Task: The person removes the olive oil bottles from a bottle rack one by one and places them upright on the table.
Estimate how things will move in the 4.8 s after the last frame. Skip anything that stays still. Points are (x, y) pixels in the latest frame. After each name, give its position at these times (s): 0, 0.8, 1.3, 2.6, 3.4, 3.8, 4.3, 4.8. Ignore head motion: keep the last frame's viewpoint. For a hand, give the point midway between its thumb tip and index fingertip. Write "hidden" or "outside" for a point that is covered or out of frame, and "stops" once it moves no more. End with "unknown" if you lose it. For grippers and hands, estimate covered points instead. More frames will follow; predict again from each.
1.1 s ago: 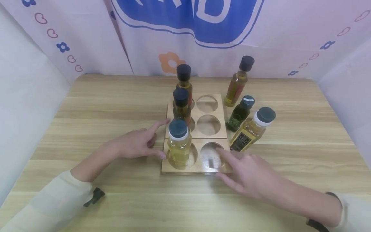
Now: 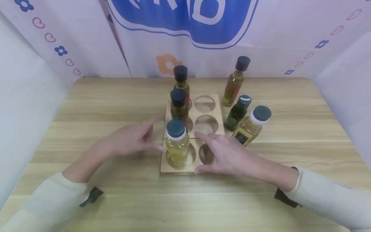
wide pale yellow oil bottle with green cap: (177, 146) (177, 146) (178, 145) (147, 130) (141, 142) (143, 146) stops
left hand: (160, 132) (173, 138) (174, 138) (139, 112) (131, 133) (134, 139) (131, 141) (131, 141)

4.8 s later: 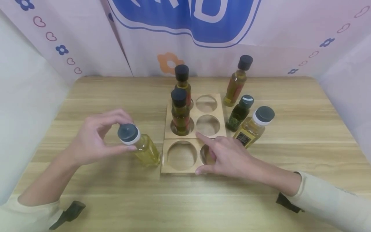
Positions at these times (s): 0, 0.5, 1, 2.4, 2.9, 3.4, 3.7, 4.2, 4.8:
slim olive oil bottle with black cap and red label: (180, 114) (180, 114) (180, 114) (180, 114) (180, 114) (180, 113) (180, 114) (181, 107) (178, 95)
left hand: (131, 142) (132, 136) (134, 101) (176, 103) (175, 108) (176, 107) (177, 107) (178, 97) (175, 81)

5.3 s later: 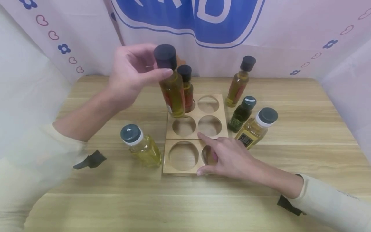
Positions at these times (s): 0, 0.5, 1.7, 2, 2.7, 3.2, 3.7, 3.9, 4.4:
slim olive oil bottle with black cap and red label: (172, 84) (159, 83) (147, 109) (150, 114) stops
left hand: (166, 67) (152, 64) (139, 96) (141, 101) (140, 102) (140, 100) (136, 85) (138, 81) (156, 73)

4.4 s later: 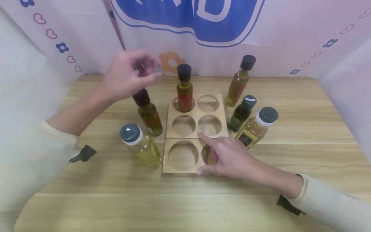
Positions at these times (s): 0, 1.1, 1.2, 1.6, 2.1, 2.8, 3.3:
slim olive oil bottle with black cap and red label: (185, 90) (185, 90) (184, 90) (184, 90) (184, 90) (185, 85) (184, 77)
left hand: (155, 72) (182, 74) (183, 74) (182, 76) (182, 75) (184, 66) (182, 55)

